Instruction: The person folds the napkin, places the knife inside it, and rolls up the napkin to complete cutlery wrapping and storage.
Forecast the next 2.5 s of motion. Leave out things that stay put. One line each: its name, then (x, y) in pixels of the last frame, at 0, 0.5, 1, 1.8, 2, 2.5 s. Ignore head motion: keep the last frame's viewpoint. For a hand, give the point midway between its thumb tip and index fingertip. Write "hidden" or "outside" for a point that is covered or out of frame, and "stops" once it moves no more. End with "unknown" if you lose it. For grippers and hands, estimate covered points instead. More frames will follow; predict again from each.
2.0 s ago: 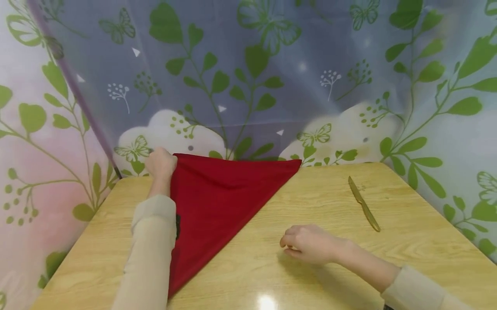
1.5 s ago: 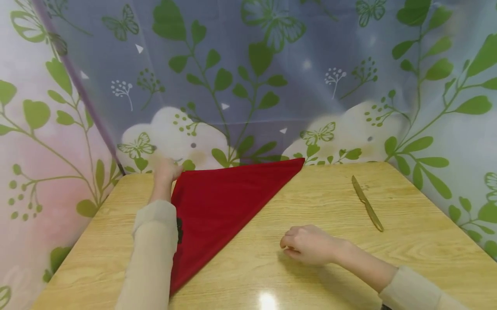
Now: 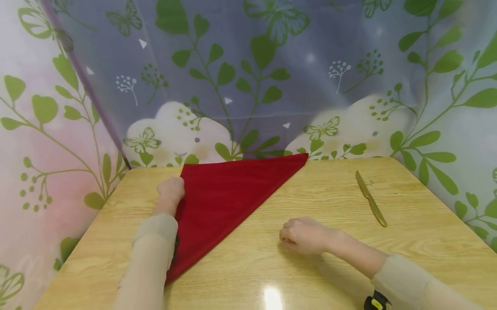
red cloth napkin: (219, 197) (217, 196) (219, 197) (225, 197) (225, 197) (228, 201)
left hand: (185, 188) (220, 224) (222, 238) (209, 249) (202, 251) (191, 245)
right hand: (286, 237) (258, 205) (258, 201) (270, 197) (271, 202) (272, 216)

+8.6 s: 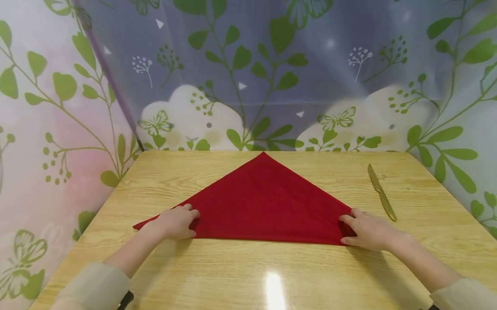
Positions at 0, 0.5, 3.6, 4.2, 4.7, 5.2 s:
gold table knife: (381, 192) (381, 192) (347, 183) (296, 206) (275, 227) (272, 230)
right hand: (335, 228) (345, 210) (353, 194) (313, 211) (295, 228) (290, 230)

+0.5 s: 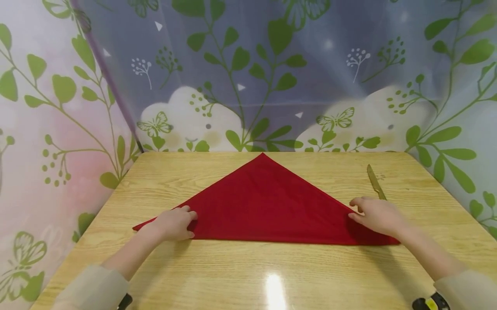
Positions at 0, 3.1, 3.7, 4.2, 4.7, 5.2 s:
gold table knife: (381, 192) (346, 183) (295, 207) (274, 228) (271, 231) (270, 230)
right hand: (345, 210) (352, 194) (312, 211) (294, 228) (289, 230) (287, 229)

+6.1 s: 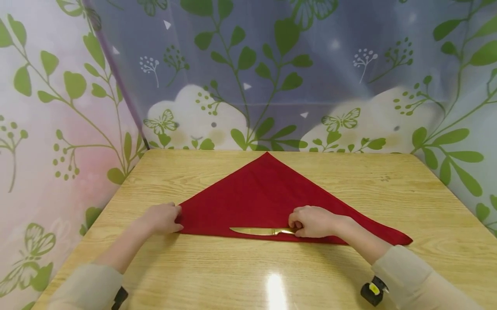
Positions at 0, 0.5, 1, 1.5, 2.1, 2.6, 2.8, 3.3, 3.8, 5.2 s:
red cloth napkin: (268, 203) (268, 204) (269, 203) (268, 204) (270, 204) (271, 204) (273, 204) (277, 201) (278, 199) (278, 203)
left hand: (184, 221) (168, 221) (160, 223) (167, 213) (207, 191) (253, 195) (264, 199) (280, 209) (287, 217) (254, 234)
right hand: (293, 229) (293, 229) (291, 231) (290, 230) (297, 225) (306, 228) (306, 228) (300, 209) (295, 212) (314, 236)

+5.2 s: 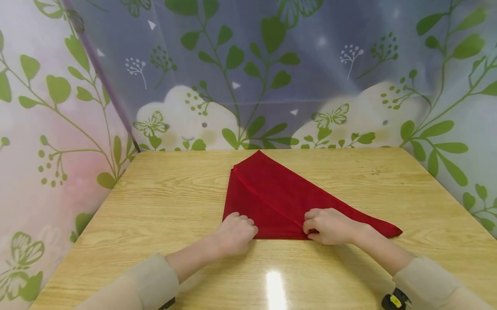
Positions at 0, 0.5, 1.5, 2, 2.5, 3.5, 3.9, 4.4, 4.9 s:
left hand: (247, 233) (245, 232) (245, 233) (243, 232) (244, 232) (245, 233) (246, 233) (262, 225) (278, 207)
right hand: (306, 233) (307, 232) (337, 220) (385, 228) unknown

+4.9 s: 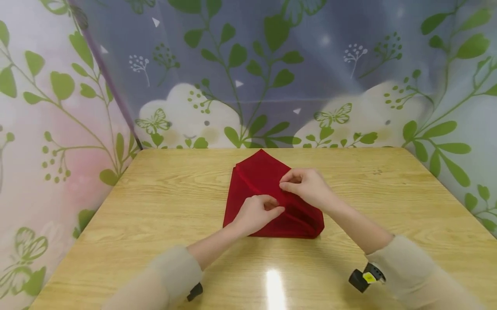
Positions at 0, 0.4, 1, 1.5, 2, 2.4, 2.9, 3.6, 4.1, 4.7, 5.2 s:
left hand: (281, 205) (276, 194) (267, 193) (259, 197) (238, 209) (232, 225) (234, 224) (240, 230) (242, 229) (241, 222) (241, 217)
right hand: (280, 185) (271, 186) (270, 187) (272, 189) (288, 218) (289, 228) (290, 229) (294, 230) (295, 227) (295, 225) (292, 220)

